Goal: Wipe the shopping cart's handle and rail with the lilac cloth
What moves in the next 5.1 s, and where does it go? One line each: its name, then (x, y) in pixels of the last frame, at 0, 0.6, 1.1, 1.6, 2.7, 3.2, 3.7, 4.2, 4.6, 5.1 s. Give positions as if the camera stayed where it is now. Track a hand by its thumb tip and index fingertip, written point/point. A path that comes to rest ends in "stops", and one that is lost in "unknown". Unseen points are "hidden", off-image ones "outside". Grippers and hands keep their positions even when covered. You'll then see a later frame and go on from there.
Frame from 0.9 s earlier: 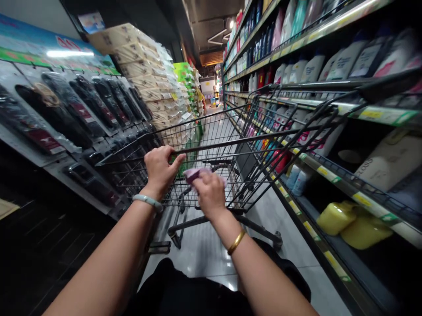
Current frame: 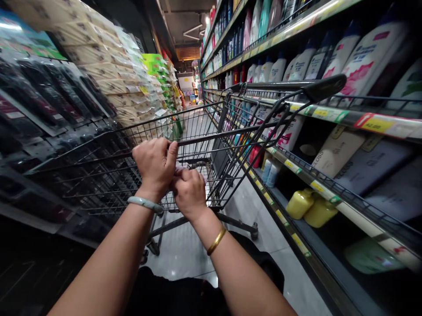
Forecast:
lilac cloth: (183, 170) (191, 152) (198, 150) (189, 164) (187, 198) (188, 198) (184, 178) (192, 170) (204, 148) (214, 151)
black wire shopping cart: (187, 158) (186, 163) (180, 166) (177, 166) (178, 163) (176, 165) (177, 165) (180, 163) (175, 158) (189, 156)
left hand: (177, 143)/(171, 152) (170, 146)/(164, 158) (170, 147)/(165, 157) (171, 146)/(166, 156) (168, 144)/(162, 155) (167, 144)/(162, 155) (167, 143)/(161, 155) (165, 140)/(158, 154) (165, 137)/(158, 152) (205, 127)/(203, 127)
right hand: (177, 179)/(172, 175) (195, 164)/(188, 157) (197, 165)/(191, 159) (191, 177)/(185, 174) (168, 210)/(166, 210) (167, 209)/(166, 208) (176, 195)/(174, 193) (196, 184)/(189, 183) (211, 166)/(202, 163) (221, 162)/(213, 160)

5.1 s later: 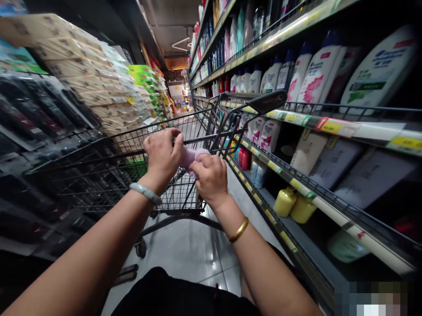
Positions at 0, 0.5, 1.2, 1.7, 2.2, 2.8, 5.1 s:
lilac cloth: (193, 158) (208, 146) (219, 142) (207, 172) (210, 180) (199, 194) (201, 149)
black wire shopping cart: (168, 165) (166, 165) (160, 168) (160, 175) (156, 173) (171, 169) hidden
left hand: (181, 137)/(181, 137) (188, 136)/(185, 150) (177, 140)/(177, 158) (183, 140)/(183, 154) (186, 138)/(184, 153) (183, 138)/(178, 155) unknown
right hand: (199, 168)/(192, 167) (214, 156)/(208, 153) (219, 156)/(211, 149) (191, 184)/(188, 182) (191, 190)/(188, 188) (181, 207)/(176, 203) (203, 157)/(195, 152)

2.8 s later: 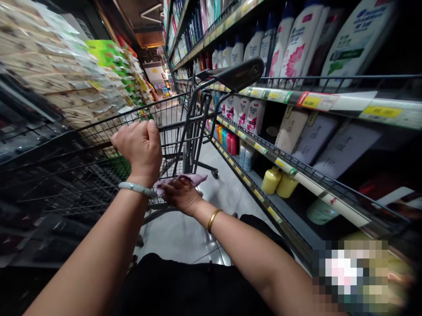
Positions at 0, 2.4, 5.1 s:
lilac cloth: (185, 182) (172, 132) (166, 142)
right hand: (166, 196)/(161, 194) (175, 141)/(164, 136) (136, 136)/(152, 112)

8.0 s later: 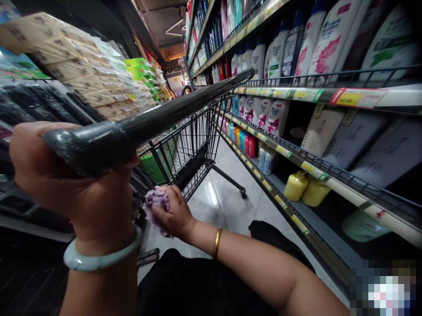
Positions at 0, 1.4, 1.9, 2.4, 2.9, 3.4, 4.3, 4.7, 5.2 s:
lilac cloth: (157, 205) hidden (143, 199) (146, 183) (165, 150) (101, 95) (59, 157) (74, 181) (59, 184)
black wire shopping cart: hidden (153, 154) (160, 140) (150, 137) (105, 142) (2, 197) hidden hidden outside

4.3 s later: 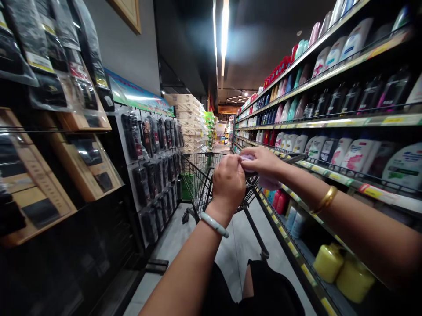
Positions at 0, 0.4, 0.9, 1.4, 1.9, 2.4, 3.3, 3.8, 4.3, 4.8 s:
lilac cloth: (257, 170) (258, 178) (241, 176) (228, 138) (231, 158) (228, 160) (242, 165) (251, 164) (255, 160) (269, 162)
black wire shopping cart: (218, 183) (225, 187) (223, 195) (230, 190) (228, 189) (231, 190) (227, 188) (231, 188) (235, 187) (232, 189)
left hand: (238, 165)/(241, 162) (222, 169)/(228, 173) (202, 162)/(206, 170) (204, 162)/(207, 163) (219, 162)/(211, 165) (220, 163)/(210, 168) (199, 160)/(190, 166) (205, 160)/(197, 163) (243, 159)/(228, 165) (234, 159)/(221, 166)
right hand: (241, 163)/(242, 163) (226, 167)/(233, 170) (211, 154)/(214, 161) (222, 116)/(220, 113) (224, 158)/(225, 148) (229, 160)/(230, 155) (238, 160)/(236, 154) (253, 160)/(250, 155) (257, 158)/(258, 155) (273, 161)/(270, 154)

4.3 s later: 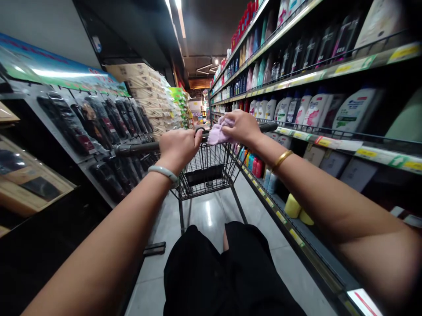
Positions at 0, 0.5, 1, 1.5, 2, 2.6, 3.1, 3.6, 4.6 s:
lilac cloth: (218, 132) (232, 131) (222, 135) (236, 136) (254, 129) (241, 136) (223, 139) (226, 148) (214, 153)
black wire shopping cart: (201, 162) (198, 166) (197, 165) (198, 164) (197, 161) (201, 154) (204, 147) (208, 148) (208, 149)
left hand: (202, 132)/(191, 142) (191, 133)/(184, 144) (188, 133)/(180, 144) (185, 134)/(179, 145) (187, 133)/(180, 144) (191, 133)/(184, 146) stops
right hand: (220, 129)/(220, 125) (236, 129)/(232, 122) (225, 137)/(223, 128) (236, 142)/(233, 137) (245, 139)/(246, 134) (232, 141)/(234, 140) (223, 142)/(226, 137) (226, 145)/(226, 142) (209, 155)/(210, 153)

